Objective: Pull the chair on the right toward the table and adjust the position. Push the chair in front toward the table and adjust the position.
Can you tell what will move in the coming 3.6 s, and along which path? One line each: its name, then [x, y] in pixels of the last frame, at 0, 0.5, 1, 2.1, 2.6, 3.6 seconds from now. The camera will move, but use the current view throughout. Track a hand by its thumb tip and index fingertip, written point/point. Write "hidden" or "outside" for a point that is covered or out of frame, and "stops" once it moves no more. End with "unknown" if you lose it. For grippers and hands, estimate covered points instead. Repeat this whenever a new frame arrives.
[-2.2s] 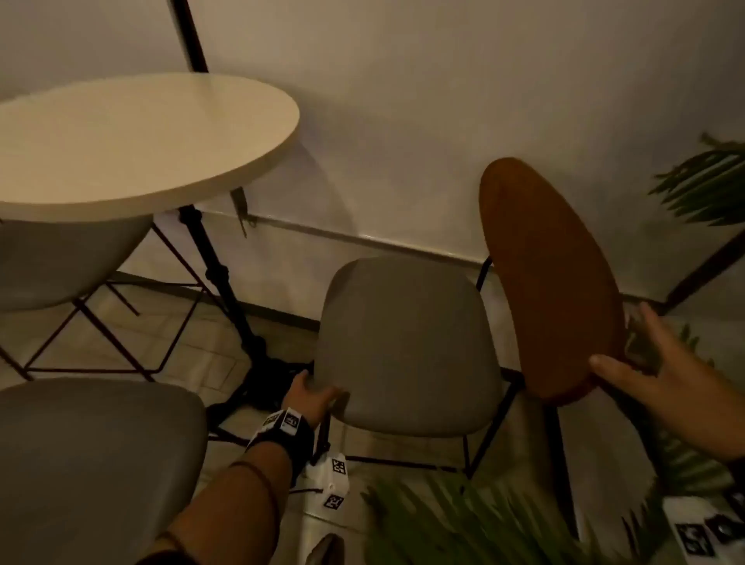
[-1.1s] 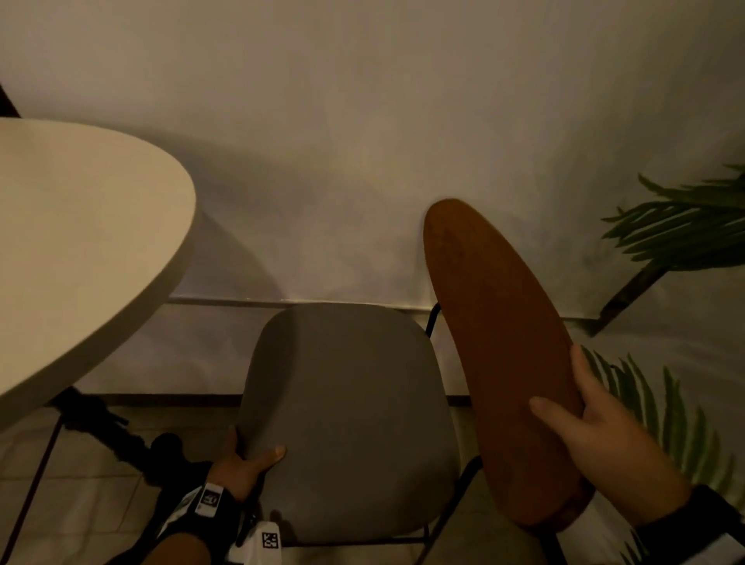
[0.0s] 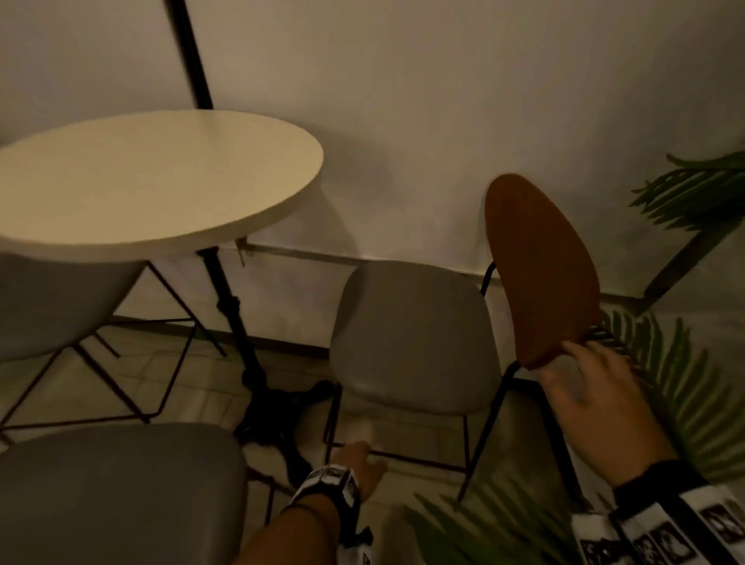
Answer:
gray chair with wooden backrest: [111, 507] [111, 507] [111, 507] [141, 479] [105, 502] [8, 522]
left hand: [384, 452]/[364, 442] outside unknown
right hand: [545, 373]/[562, 346] outside unknown

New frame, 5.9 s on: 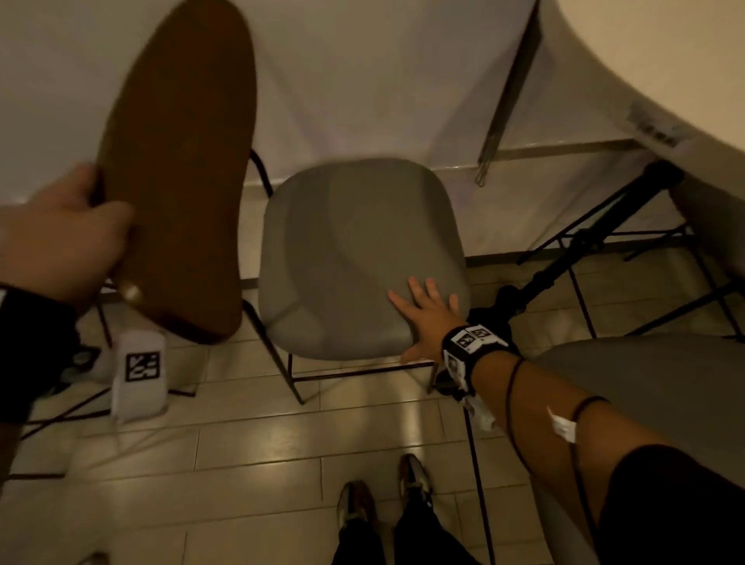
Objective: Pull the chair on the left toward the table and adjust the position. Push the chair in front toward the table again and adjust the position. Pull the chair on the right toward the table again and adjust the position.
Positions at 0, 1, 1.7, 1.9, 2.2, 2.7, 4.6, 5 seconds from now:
gray chair with wooden backrest: [663, 402] [663, 402] [663, 402] [663, 402] [633, 430] [592, 400] [487, 411] [487, 411]
left hand: [105, 218]/[118, 183] [209, 261]/[150, 198] unknown
right hand: [401, 361]/[392, 293] [449, 361]/[445, 319] outside unknown

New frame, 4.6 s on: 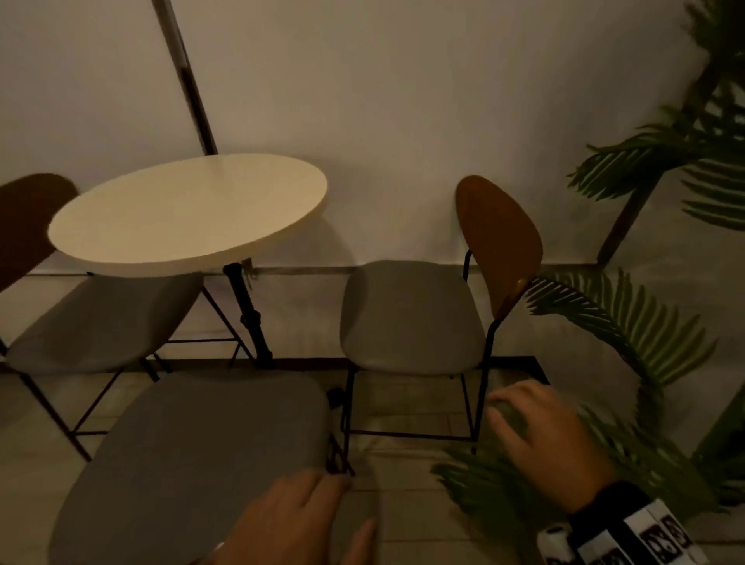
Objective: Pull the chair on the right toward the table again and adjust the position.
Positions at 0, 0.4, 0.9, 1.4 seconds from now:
gray chair with wooden backrest: [412, 316] [412, 316] [409, 312] [396, 314]
left hand: [375, 510]/[359, 544] [400, 327]/[397, 343] [360, 328]/[346, 345] [354, 333]/[339, 350]
right hand: [487, 414]/[483, 406] [535, 258]/[549, 247] [512, 253]/[524, 236] [508, 256]/[509, 229]

